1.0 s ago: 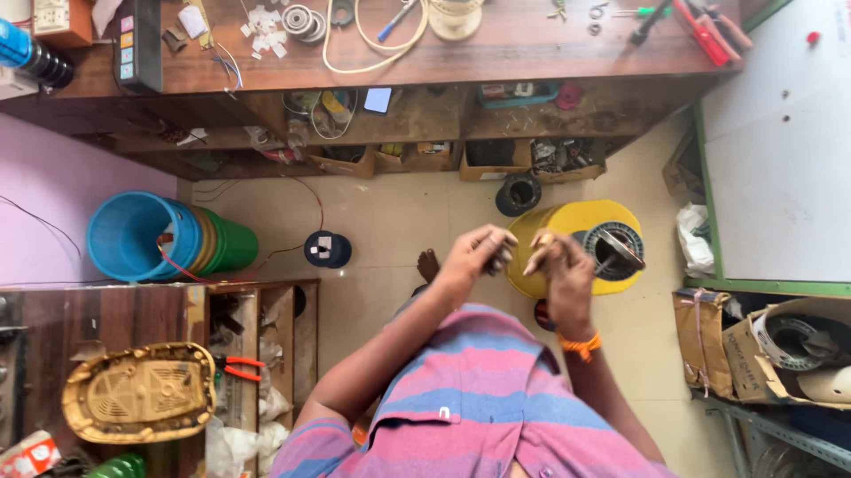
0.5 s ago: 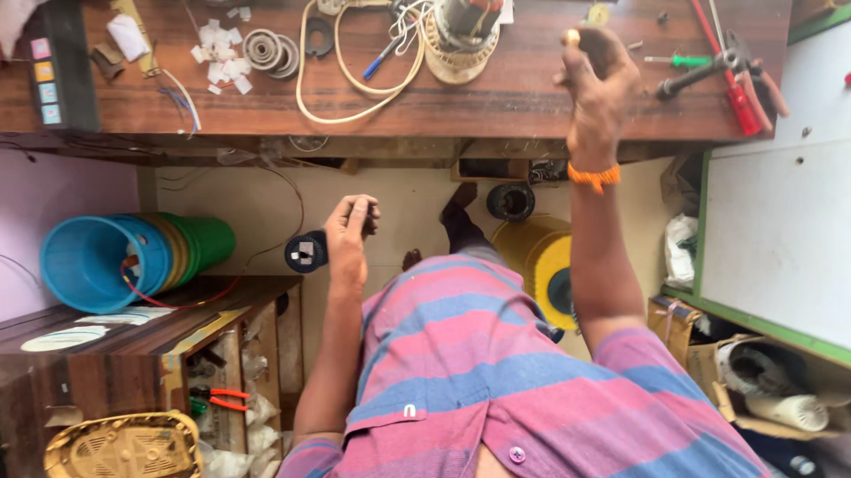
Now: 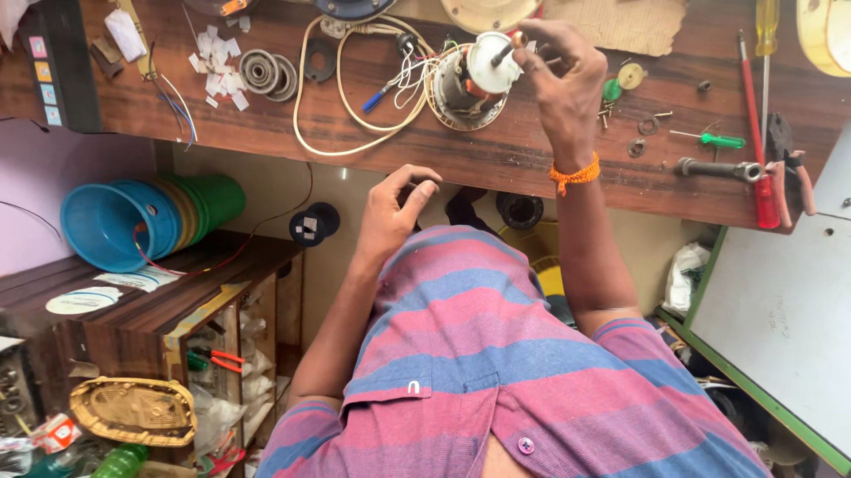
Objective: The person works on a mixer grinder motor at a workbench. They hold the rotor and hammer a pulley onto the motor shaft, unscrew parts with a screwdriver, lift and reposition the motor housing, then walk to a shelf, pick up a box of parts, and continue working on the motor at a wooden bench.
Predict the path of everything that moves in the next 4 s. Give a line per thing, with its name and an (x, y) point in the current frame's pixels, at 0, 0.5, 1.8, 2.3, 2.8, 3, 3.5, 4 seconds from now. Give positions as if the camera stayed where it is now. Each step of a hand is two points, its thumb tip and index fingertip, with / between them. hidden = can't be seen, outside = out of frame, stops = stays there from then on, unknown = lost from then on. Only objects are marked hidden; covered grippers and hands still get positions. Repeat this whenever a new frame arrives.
small brass bush: (519, 41) (529, 65) (550, 87) (639, 55) hidden hidden hidden hidden
small dark metal part: (406, 194) (422, 157) (506, 121) (499, 102) (455, 114) (438, 119) (400, 130) (335, 257)
left hand: (429, 184)/(435, 179) (448, 153)/(450, 145) (536, 141)/(537, 78) (540, 118)/(542, 73) (559, 88)/(560, 70) (562, 85)/(551, 67) (422, 117)/(418, 108) (354, 240)/(349, 235)
right hand: (516, 51)/(522, 20) (520, 78)/(522, 51) (543, 100)/(547, 82) (627, 59)/(640, 32) (567, 117)/(563, 115) (541, 109)/(536, 109) (512, 82)/(524, 65) (407, 191)/(404, 199)

